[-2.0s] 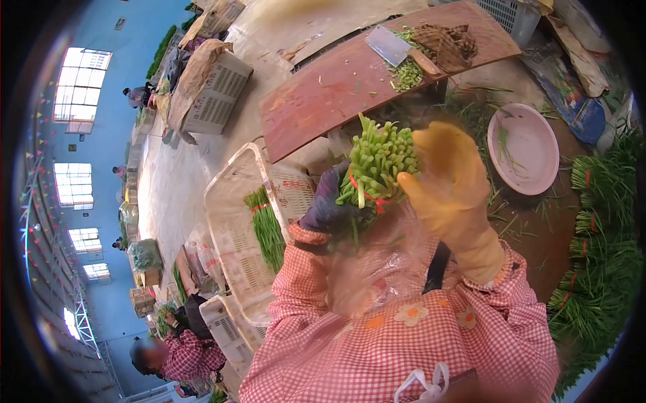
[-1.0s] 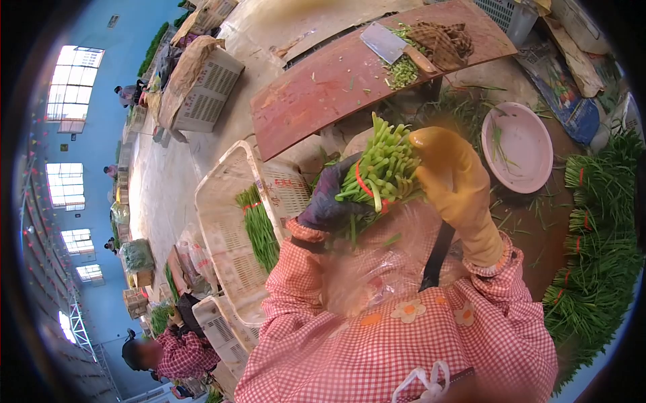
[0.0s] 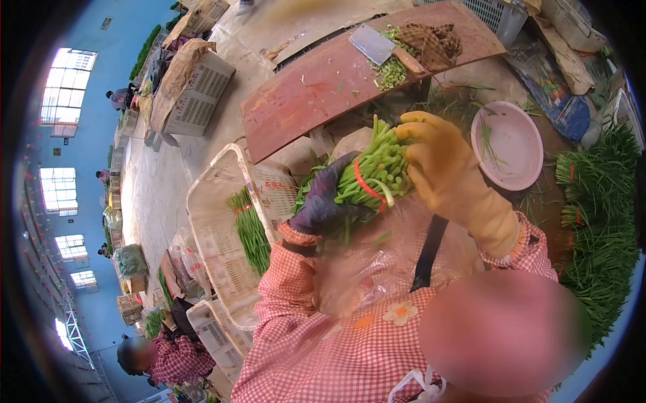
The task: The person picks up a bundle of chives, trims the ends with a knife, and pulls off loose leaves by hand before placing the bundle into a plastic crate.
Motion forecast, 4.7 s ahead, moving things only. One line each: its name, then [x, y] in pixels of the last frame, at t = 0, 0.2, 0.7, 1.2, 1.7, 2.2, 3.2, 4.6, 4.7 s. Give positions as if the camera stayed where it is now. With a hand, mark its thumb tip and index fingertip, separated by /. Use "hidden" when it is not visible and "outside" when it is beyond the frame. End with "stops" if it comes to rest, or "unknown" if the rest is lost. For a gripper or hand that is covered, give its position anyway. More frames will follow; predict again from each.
bundle of green chives with red band: [365, 176] [365, 183] [364, 179] [362, 174] [367, 171] [367, 175] [361, 170] [349, 188] [344, 188]
left hand: [374, 213]/[365, 156] [365, 226]/[352, 154] [390, 202]/[360, 147] [387, 193]/[370, 153] [382, 196]/[363, 153] [374, 202]/[356, 159] [369, 195]/[357, 167] [357, 211]/[343, 179] [354, 210]/[338, 176]
right hand: [412, 164]/[411, 153] [424, 162]/[415, 147] [495, 164]/[495, 147] [397, 173]/[378, 149] [427, 176]/[424, 164] [399, 143]/[402, 134] [395, 178]/[403, 171] [371, 152]/[363, 133] [358, 152]/[350, 137]

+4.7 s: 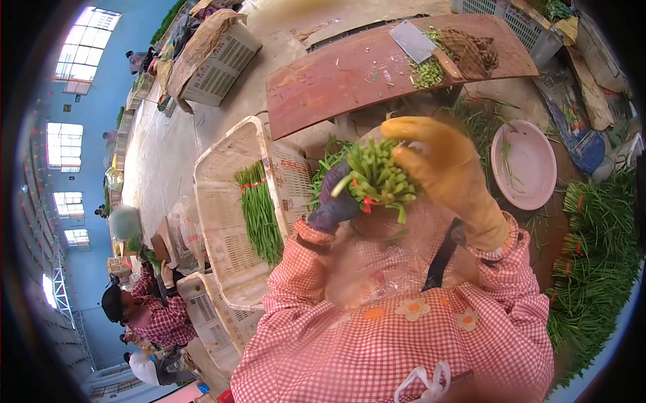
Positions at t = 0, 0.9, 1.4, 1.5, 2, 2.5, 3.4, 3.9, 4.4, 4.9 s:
bundle of green chives with red band: [373, 176] [217, 222] [209, 271] [214, 265] [196, 290] [221, 255] [226, 227] [284, 216] [300, 215] [292, 218]
left hand: [380, 200]/[370, 163] [169, 211]/[173, 196] [155, 271]/[156, 258] [155, 273]/[156, 264] [154, 277]/[151, 274] [208, 237]/[190, 237] [208, 251]/[208, 243] [289, 245]/[289, 237] [315, 245]/[290, 247] [300, 246]/[286, 238]
right hand: [412, 140]/[406, 124] [341, 167]/[332, 149] [272, 244]/[271, 226] [287, 229]/[289, 218] [320, 191]/[317, 188] [322, 153]/[320, 152] [259, 177]/[258, 174] [290, 154]/[290, 152] [298, 159]/[297, 158] [293, 161]/[292, 160]

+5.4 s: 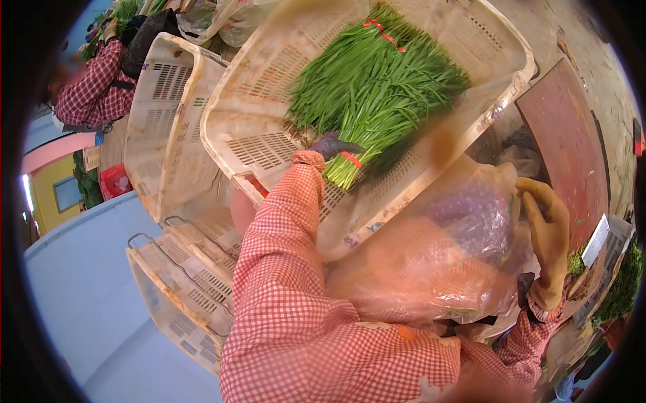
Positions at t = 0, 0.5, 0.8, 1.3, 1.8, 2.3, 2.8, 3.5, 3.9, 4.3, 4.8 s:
bundle of green chives with red band: [382, 121] [375, 116] [383, 120] [383, 132] [396, 216] [415, 234] [417, 246] [403, 303] [468, 286] [508, 292] [479, 303]
left hand: [355, 145]/[359, 143] [337, 130]/[335, 119] [356, 141]/[354, 125] [347, 202]/[354, 141] [340, 320]/[349, 225] [342, 330]/[358, 252] [340, 335]/[362, 268] [347, 359]/[376, 303] [351, 376]/[383, 308] [373, 373]/[422, 311] [423, 361]/[492, 295]
right hand: [527, 197]/[523, 185] [526, 193]/[520, 178] [509, 188]/[503, 173] [526, 194]/[519, 176] [528, 183]/[545, 163] [567, 200]/[557, 196] [567, 253]/[573, 248] [517, 226]/[527, 226] [617, 234]/[615, 236] [526, 312]/[526, 284] [500, 297]/[496, 274]

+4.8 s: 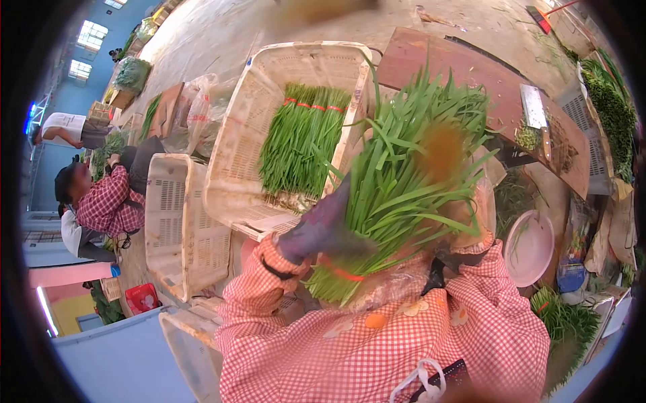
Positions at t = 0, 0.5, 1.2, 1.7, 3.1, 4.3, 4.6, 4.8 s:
bundle of green chives with red band: [399, 191] [390, 183] [382, 189] [385, 181] [390, 182] [386, 192] stops
left hand: [377, 254]/[366, 160] [369, 182]/[361, 154] [365, 177]/[367, 156] [367, 169]/[373, 157] [373, 168]/[371, 155] [357, 212]/[346, 172] [339, 254]/[319, 204] [346, 274]/[334, 233]
right hand: [436, 189]/[421, 180] [441, 175]/[437, 166] [387, 164]/[375, 148] [454, 83]/[448, 63] [400, 188]/[406, 176] [424, 262]/[429, 257] [458, 231]/[463, 211] [410, 264]/[414, 253]

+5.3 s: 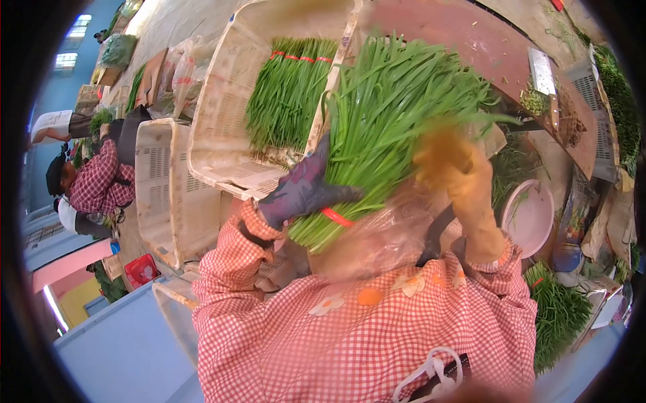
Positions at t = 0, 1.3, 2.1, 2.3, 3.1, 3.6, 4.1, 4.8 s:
bundle of green chives with red band: [384, 141] [375, 140] [375, 127] [366, 107] [294, 119] [224, 102] [301, 92] [317, 118]
left hand: [358, 193]/[334, 128] [363, 92]/[355, 99] [385, 122]/[377, 89] [375, 136]/[365, 86] [318, 119]/[306, 96] [172, 75]/[182, 66] [298, 93]/[279, 94] [302, 131]/[290, 121]
right hand: [433, 150]/[427, 138] [426, 154]/[427, 167] [403, 93]/[413, 97] [387, 90]/[392, 78] [259, 95]/[300, 81] outside [427, 59]/[423, 62] [448, 67]/[443, 70]

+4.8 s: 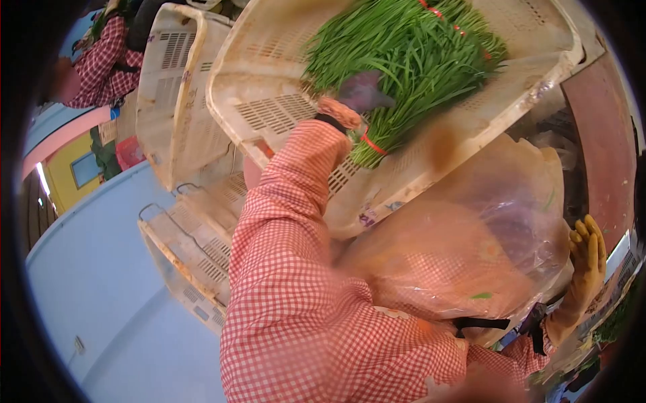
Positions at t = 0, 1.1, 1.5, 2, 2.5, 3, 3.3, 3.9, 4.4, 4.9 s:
bundle of green chives with red band: [414, 96] [422, 95] [421, 84] [419, 79] [427, 62] [427, 81] [428, 84] [430, 86] [421, 87] [418, 94]
left hand: [392, 108]/[379, 80] [389, 139]/[373, 115] [446, 95]/[430, 64] [453, 84]/[446, 59] [490, 56]/[501, 47] [422, 55]/[420, 49] [426, 54]/[418, 47] [427, 53]/[419, 49] [425, 49]/[416, 50] [435, 44]/[436, 39]
right hand: [591, 233]/[585, 217] [593, 238]/[588, 225] [589, 249]/[585, 238] [581, 258]/[577, 248] [576, 263]/[571, 252] [570, 254]/[565, 245] [567, 252]/[561, 244] [562, 248]/[556, 242] [561, 245]/[555, 240] [559, 243]/[555, 238]

